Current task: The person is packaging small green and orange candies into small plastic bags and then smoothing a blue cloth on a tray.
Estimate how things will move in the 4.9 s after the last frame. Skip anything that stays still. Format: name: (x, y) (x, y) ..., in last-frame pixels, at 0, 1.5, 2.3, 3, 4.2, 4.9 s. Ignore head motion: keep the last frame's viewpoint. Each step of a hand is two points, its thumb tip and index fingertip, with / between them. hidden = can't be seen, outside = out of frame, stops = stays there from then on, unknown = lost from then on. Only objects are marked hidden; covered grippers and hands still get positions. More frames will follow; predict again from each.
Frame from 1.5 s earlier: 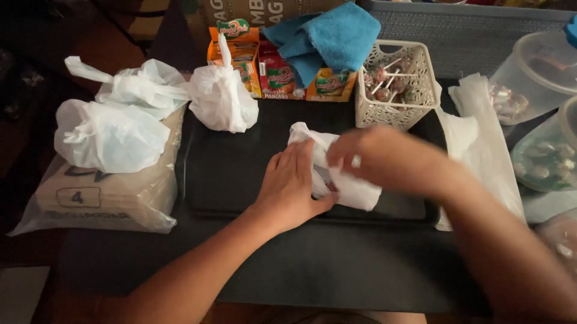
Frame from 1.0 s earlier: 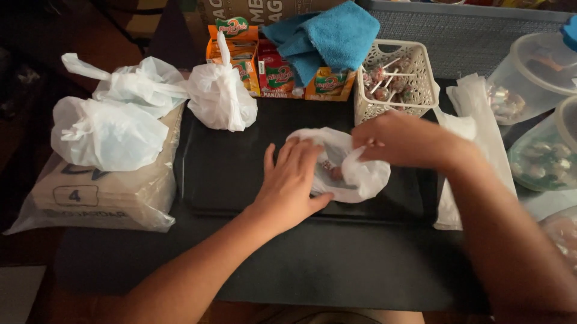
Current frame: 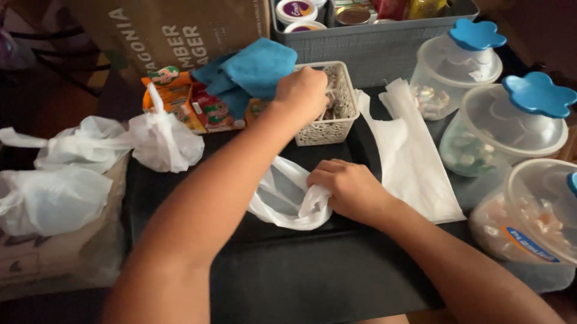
white plastic bag: (288, 193) (279, 182) (309, 187) (317, 220) (321, 194) (271, 169)
left hand: (325, 98)/(316, 92) (184, 110)/(191, 107) (189, 169)/(188, 191) (174, 252)/(177, 258) (272, 175)/(311, 183) (158, 101)/(157, 87)
right hand: (336, 193)/(311, 187) (338, 151)/(342, 168) (357, 144)/(378, 159) (359, 146)/(380, 167) (341, 138)/(338, 151) (349, 153)/(349, 156)

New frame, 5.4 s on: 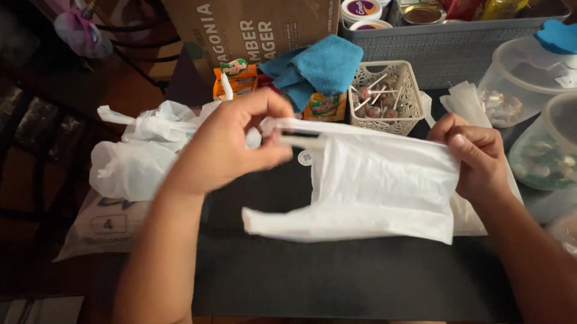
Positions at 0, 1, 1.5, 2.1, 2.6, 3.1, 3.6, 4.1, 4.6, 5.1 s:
white plastic bag: (379, 189) (381, 217) (371, 178) (370, 197) (384, 227) (382, 222) (353, 190) (488, 158) (494, 163) (516, 157)
left hand: (290, 154)/(287, 130) (283, 210)/(279, 211) (329, 158)/(333, 120) (289, 186)/(289, 197) (294, 230)/(283, 234) (310, 228)/(301, 239) (250, 155)/(269, 130) (479, 20)/(483, 18) (461, 215)/(447, 214) (485, 199)/(472, 201)
right hand: (451, 139)/(448, 163) (435, 145)/(435, 160) (432, 149)/(435, 162) (438, 145)/(437, 165) (425, 148)/(424, 164) (417, 153)/(421, 169) (417, 166)/(422, 161) (510, 217)/(532, 223) (527, 219)/(522, 228) (471, 246)/(503, 203)

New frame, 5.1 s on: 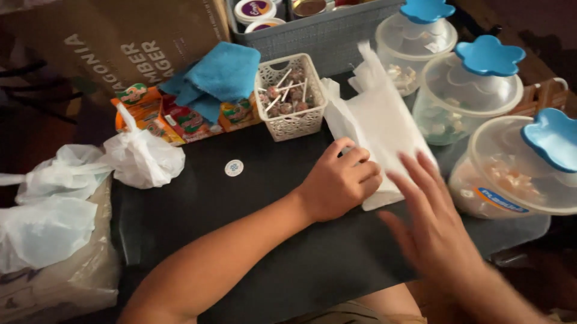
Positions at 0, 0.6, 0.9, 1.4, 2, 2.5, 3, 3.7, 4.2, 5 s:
white plastic bag: (380, 131) (396, 127) (393, 134) (405, 147) (385, 139) stops
white plastic candy bag: (144, 157) (144, 157) (144, 157) (144, 157) (133, 162) (203, 163) (264, 187) (289, 184) (313, 190) (295, 206)
left hand: (380, 172)/(373, 175) (386, 170)/(372, 164) (344, 111)/(337, 106) (393, 116)/(382, 93) (187, 140)/(200, 139) (184, 160)/(178, 152) (228, 175)/(220, 178) (239, 157)/(248, 154) (285, 184)/(282, 188) (283, 230)/(277, 235)
right hand: (381, 217)/(393, 172) (365, 228)/(364, 183) (366, 234)/(364, 186) (367, 233)/(364, 186) (380, 212)/(378, 186) (273, 196)/(270, 188) (302, 166)/(303, 164) (327, 169)/(310, 154) (333, 162)/(332, 160) (292, 218)/(307, 216)

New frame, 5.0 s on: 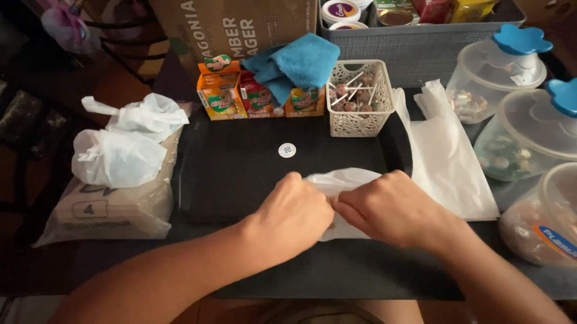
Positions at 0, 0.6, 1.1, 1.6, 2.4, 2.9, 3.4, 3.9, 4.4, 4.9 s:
white plastic candy bag: (343, 198) (349, 196) (334, 183) (345, 177) (327, 187) (317, 186) (311, 174) (240, 177) stops
clear tub of orange candies with blue label: (543, 223) (543, 223) (543, 223) (543, 223) (309, 110) (260, 131) (261, 123) stops
clear lid with blue flower handle: (563, 198) (563, 198) (563, 198) (563, 198) (311, 82) (247, 104) (274, 61) (337, 88) (313, 122) (313, 122)
left hand: (325, 217)/(318, 220) (319, 193)/(316, 197) (311, 195)/(313, 163) (324, 192)/(321, 145) (327, 210)/(324, 165) (326, 203)/(317, 167) (323, 203)/(310, 161) (308, 236)/(315, 210) (324, 261)/(321, 212) (314, 253)/(299, 209)
right hand: (343, 205)/(356, 208) (374, 216)/(378, 191) (358, 199)/(359, 167) outside (314, 155)/(359, 83) (255, 150)/(291, 82) (287, 71)/(303, 35) (351, 109)/(361, 82) (292, 183)/(301, 179) (276, 121)/(287, 122)

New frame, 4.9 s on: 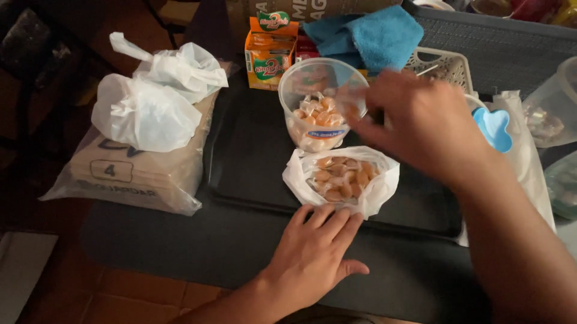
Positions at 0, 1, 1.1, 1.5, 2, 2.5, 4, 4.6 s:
left hand: (373, 270)/(360, 215) (363, 275)/(357, 216) (361, 276)/(357, 217) (361, 274)/(360, 217) stops
right hand: (357, 109)/(373, 113) (353, 108)/(350, 96) (357, 137)/(348, 140) (362, 161)/(352, 169) (340, 179)/(339, 172) (352, 111)/(355, 103) (341, 145)/(340, 135) (345, 175)/(342, 170)

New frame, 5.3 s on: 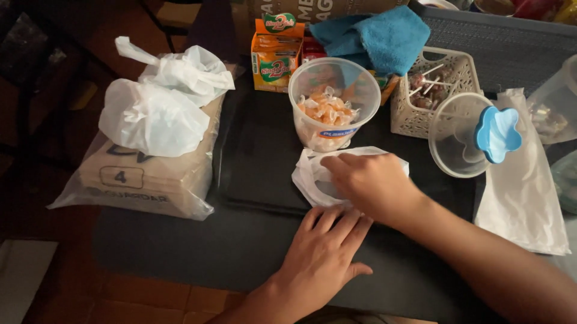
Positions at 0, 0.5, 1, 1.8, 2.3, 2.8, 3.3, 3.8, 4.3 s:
right hand: (343, 176)/(338, 170) (359, 75)/(358, 62) (354, 70)/(348, 64) (341, 172)/(343, 166) (356, 173)/(365, 174) (373, 112)/(376, 109) (361, 165)/(365, 165) (369, 133)/(371, 135) (365, 184)/(371, 187)

